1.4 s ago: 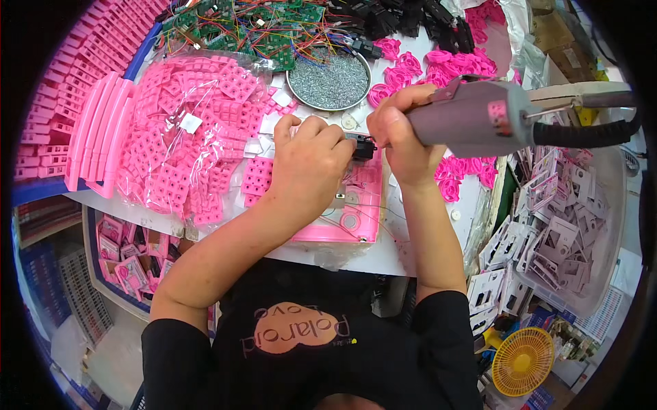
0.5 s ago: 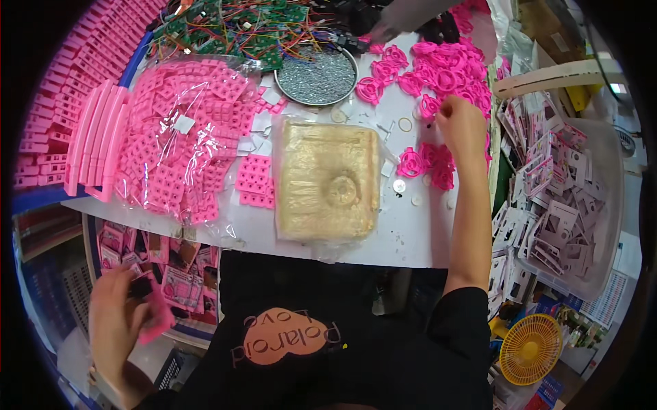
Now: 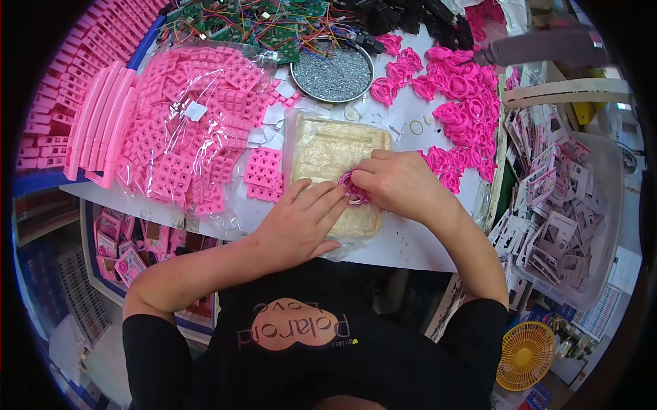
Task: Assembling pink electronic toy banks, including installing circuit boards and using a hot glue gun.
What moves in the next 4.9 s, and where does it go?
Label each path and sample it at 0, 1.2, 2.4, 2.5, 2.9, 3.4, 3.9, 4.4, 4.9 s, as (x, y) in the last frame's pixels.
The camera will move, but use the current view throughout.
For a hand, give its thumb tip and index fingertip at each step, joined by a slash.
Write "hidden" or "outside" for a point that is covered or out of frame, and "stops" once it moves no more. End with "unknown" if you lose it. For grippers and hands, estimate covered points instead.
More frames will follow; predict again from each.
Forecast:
pink toy bank front panel: hidden hidden (325, 162) (320, 162) (354, 187) (318, 166) (318, 171) (315, 177) (301, 175)
Hello Kitty faceplate: hidden hidden (532, 234) (539, 212) (352, 201) (302, 176) (298, 180) (295, 186) (297, 189)
left hand: (334, 244)/(343, 200) (69, 130)/(59, 118) (300, 198)/(271, 121) (295, 202)/(265, 127) (328, 218)/(305, 148) (295, 190)/(253, 125) (301, 202)/(253, 131) (295, 208)/(249, 138) (239, 148)/(260, 139)
right hand: (370, 189)/(368, 184) (363, 212)/(359, 197) (532, 231)/(549, 215) (545, 227)/(566, 211) (378, 217)/(415, 155) (336, 228)/(359, 158) (329, 236)/(351, 169) (326, 244)/(342, 176) (337, 232)/(343, 165)

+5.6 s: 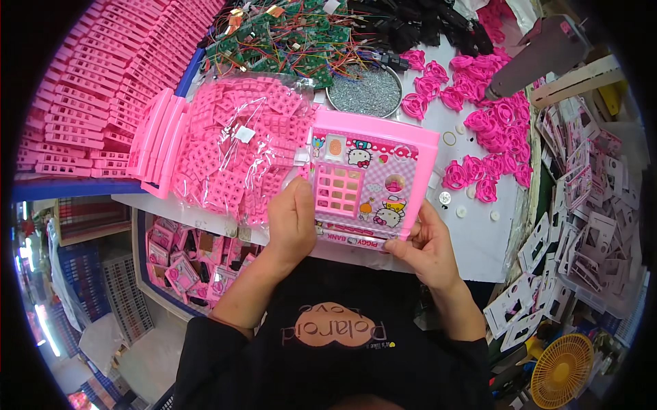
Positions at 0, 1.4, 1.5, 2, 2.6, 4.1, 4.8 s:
grey electric screwdriver: (539, 56) (539, 56) (539, 56) (539, 56) (539, 56) (542, 101) (522, 222)
small white round cap: hidden hidden hidden hidden (388, 228) (391, 199) (391, 199)
left hand: (309, 186)/(310, 205) (363, 247)/(380, 208) (366, 246)/(380, 209) (368, 246)/(384, 209) (380, 235)/(377, 231) (390, 165)/(380, 153) (389, 224)/(389, 206)
right hand: (389, 244)/(397, 191) (459, 166)/(459, 148) (480, 140)/(480, 128) (469, 138)/(473, 129) (396, 229)/(398, 216) (497, 122)/(480, 76) (447, 234)/(456, 200)

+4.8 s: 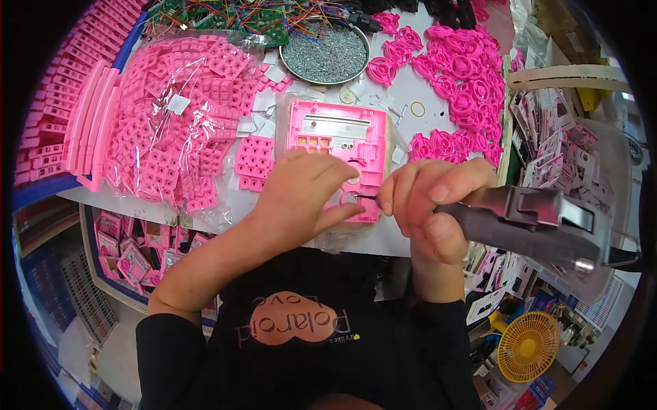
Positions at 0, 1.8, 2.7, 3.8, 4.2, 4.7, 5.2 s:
Hello Kitty faceplate: hidden (363, 270) (361, 275) (513, 241) hidden hidden hidden
pink button keypad: (255, 158) (255, 158) (255, 158) (255, 158) (255, 158) (258, 158) (268, 174)
left hand: (350, 204)/(350, 184) (320, 185)/(342, 172) (286, 189)/(303, 176) (282, 240)/(295, 238) (282, 226)/(292, 216) (250, 183)/(247, 163) (239, 175)/(253, 190)
right hand: (433, 234)/(447, 192) (349, 279)/(354, 276) (355, 275)/(362, 275) (512, 269)/(526, 263) (413, 237)/(419, 221) (377, 185)/(376, 171) (331, 196)/(323, 170)

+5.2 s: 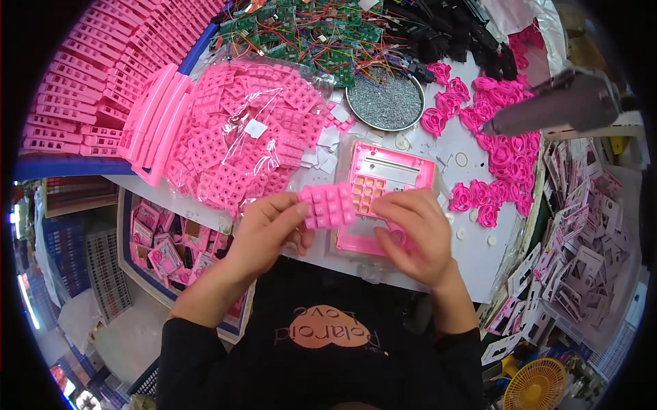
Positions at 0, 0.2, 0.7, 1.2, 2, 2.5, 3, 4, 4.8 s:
pink button keypad: (328, 206) (344, 226) (369, 208) (372, 197) hidden hidden hidden (368, 194) (368, 194)
brown-backed circuit board with wires: hidden hidden hidden hidden (245, 11) (262, 11) (341, 232) (294, 206) (297, 224)
small white paper square: hidden hidden hidden hidden hidden hidden (405, 217) hidden (351, 217)
left hand: (303, 203)/(313, 217) (318, 217)/(326, 234) (304, 236)/(318, 225) (257, 153)/(266, 142) (229, 3)/(224, 7) (233, 55)/(229, 49) (326, 239)/(324, 201) (289, 206)/(295, 171) (279, 226)/(306, 196)
right hand: (381, 233)/(379, 211) (367, 239)/(360, 217) (376, 208)/(379, 192) (374, 214)/(386, 172) (352, 257)/(365, 197) (364, 229)/(354, 170) (344, 232)/(330, 211) (378, 268)/(371, 256) (359, 205)/(346, 202)

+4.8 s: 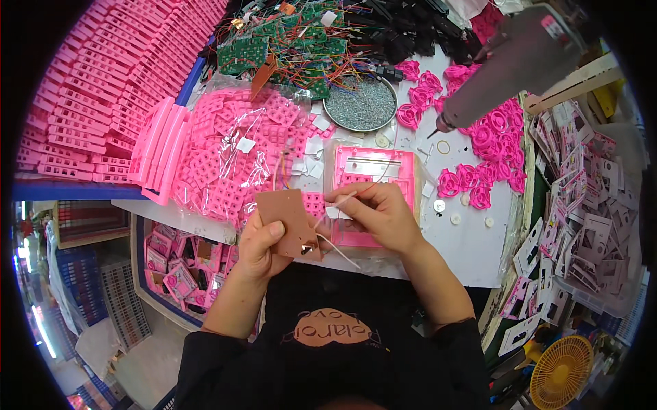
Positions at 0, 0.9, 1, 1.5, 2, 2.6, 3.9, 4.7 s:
brown-backed circuit board with wires: (287, 222) (326, 292) (308, 275) (374, 272) (441, 324) (455, 320) (359, 194) (358, 195)
left hand: (269, 223)/(292, 198) (318, 291)/(333, 285) (310, 284)/(316, 275) (364, 294)/(375, 274) (363, 264)/(366, 198) (368, 260)/(370, 193) (330, 237)/(333, 220) (333, 223)/(330, 200)
right hand: (342, 200)/(331, 200) (363, 317)/(374, 301) (379, 326)/(389, 317) (382, 280)/(372, 255) (455, 324)/(435, 309) (467, 308)/(455, 292) (361, 184)/(365, 175) (359, 185)/(360, 171)

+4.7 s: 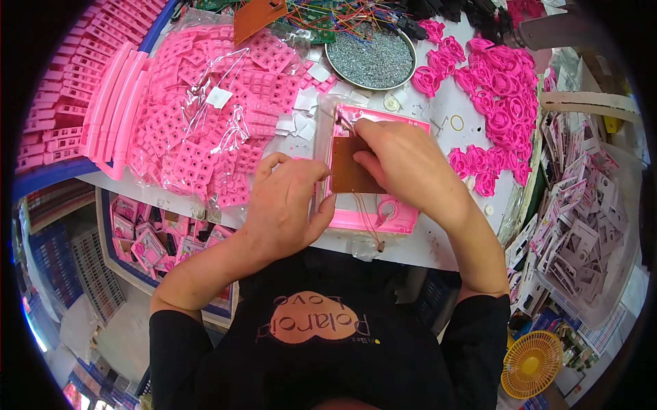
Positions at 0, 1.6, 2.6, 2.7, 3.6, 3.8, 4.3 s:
grey electric screwdriver: (565, 31) (569, 39) (540, 285) (540, 284) (510, 169) (499, 173) (529, 234)
left hand: (326, 198)/(327, 172) (370, 60)/(353, 53) (366, 237)/(349, 227) (364, 234)/(350, 227) (357, 210)/(351, 191) (357, 205)/(350, 191) (364, 198)/(368, 188)
right hand: (362, 154)/(364, 137) (566, 35)/(558, 12) (463, 317)/(485, 274) (461, 317)/(484, 274) (414, 143)/(430, 127) (392, 146)/(413, 137) (448, 244)/(455, 199)

